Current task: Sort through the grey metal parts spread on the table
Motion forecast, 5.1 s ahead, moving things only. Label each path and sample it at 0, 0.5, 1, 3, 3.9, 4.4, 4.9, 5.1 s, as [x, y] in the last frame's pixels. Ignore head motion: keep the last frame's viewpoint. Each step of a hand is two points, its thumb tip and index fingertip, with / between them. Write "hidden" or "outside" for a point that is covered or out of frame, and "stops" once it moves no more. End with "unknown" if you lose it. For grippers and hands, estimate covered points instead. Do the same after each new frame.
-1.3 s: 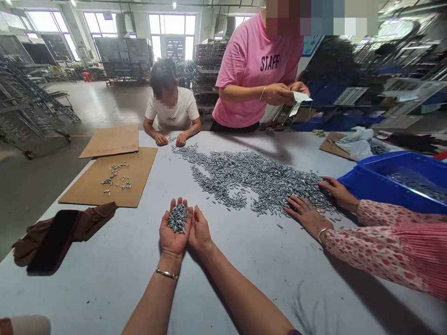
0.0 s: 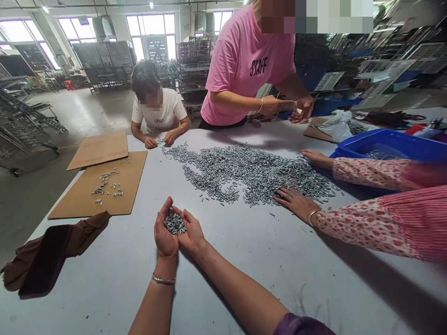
handful of grey metal parts: [175, 222] [179, 224] [179, 224] [151, 226] [168, 225] [180, 228] [187, 227] [190, 227]
left hand: [159, 212]/[169, 201] [164, 218]/[169, 202] [154, 221]/[157, 207] [149, 215]/[149, 214] [171, 213]/[170, 214] [175, 213]/[176, 214] [189, 221]/[186, 212] [187, 220]/[182, 213]
right hand: [182, 209]/[174, 207] [180, 211]/[172, 208] [180, 212]/[173, 208] [164, 205]/[164, 205] [197, 198]/[194, 193] [185, 213]/[178, 215] unknown

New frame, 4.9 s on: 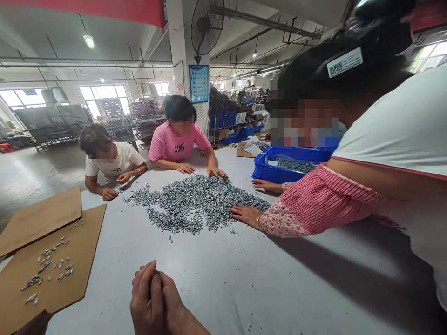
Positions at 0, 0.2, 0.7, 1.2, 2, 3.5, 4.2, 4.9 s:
handful of grey metal parts: [157, 289] [159, 288] [159, 282] [158, 284] [158, 284] [156, 291] [159, 294] [142, 293]
left hand: [157, 280]/[151, 270] [154, 280]/[146, 273] [130, 282]/[137, 267] [133, 285]/[141, 270] [137, 286]/[143, 271] [143, 285]/[148, 271] [148, 285]/[152, 268] [130, 285]/[134, 269]

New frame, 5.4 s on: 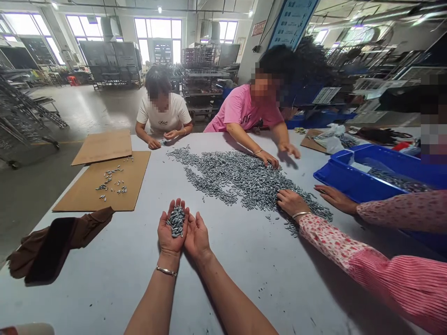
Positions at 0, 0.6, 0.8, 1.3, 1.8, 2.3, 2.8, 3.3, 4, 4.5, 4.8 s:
handful of grey metal parts: [176, 221] [177, 221] [179, 221] [180, 222] [181, 221] [190, 224] [190, 220] [198, 214] [198, 222] [196, 221] [193, 230]
left hand: [167, 212]/[172, 201] [165, 210]/[173, 202] [164, 210]/[174, 202] [161, 209]/[176, 202] [158, 210]/[176, 201] [172, 213]/[184, 200] [174, 213]/[180, 199] [188, 244]/[180, 244] [189, 256]/[188, 255] [182, 261]/[187, 261] [190, 230]/[190, 222]
right hand: [196, 212]/[185, 208] [195, 213]/[187, 209] [195, 213]/[187, 209] [194, 212]/[187, 208] [193, 211]/[188, 208] [192, 211]/[188, 208] [195, 210]/[190, 205] [204, 206]/[200, 200] [201, 215]/[197, 207] [199, 213]/[195, 206] [191, 221]/[185, 213]

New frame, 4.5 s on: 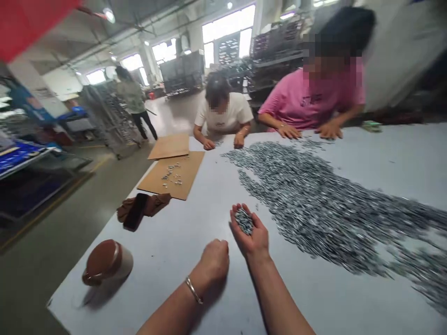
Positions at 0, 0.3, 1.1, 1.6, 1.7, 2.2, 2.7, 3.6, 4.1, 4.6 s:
handful of grey metal parts: [244, 221] [240, 229] [236, 224] [235, 225] [236, 225] [236, 225] [243, 225] stops
left hand: [224, 252]/[229, 253] [235, 225]/[236, 218] [142, 214]/[133, 213] [145, 212]/[135, 214] [145, 212]/[135, 214] [169, 207]/[153, 200] [240, 226]/[231, 214] [235, 225]/[232, 216] stops
right hand: [249, 214]/[245, 206] [238, 219]/[233, 210] [239, 217]/[236, 208] [238, 217]/[234, 208] [238, 218]/[234, 208] [238, 218]/[235, 208] [244, 219]/[240, 210] stops

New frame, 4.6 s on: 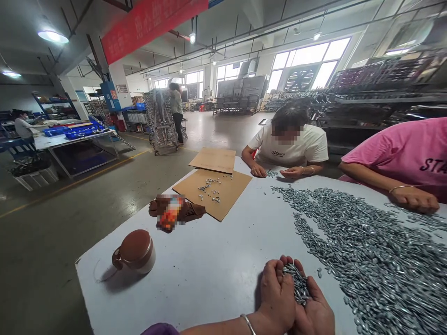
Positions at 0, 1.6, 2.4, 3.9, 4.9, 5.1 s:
handful of grey metal parts: [296, 283] [296, 272] [283, 269] [271, 256] [287, 270] [293, 273]
right hand: [301, 277]/[296, 262] [311, 265]/[301, 254] [331, 271]/[299, 244] [302, 263]/[288, 249] [288, 255]/[284, 250] [289, 256]/[286, 251]

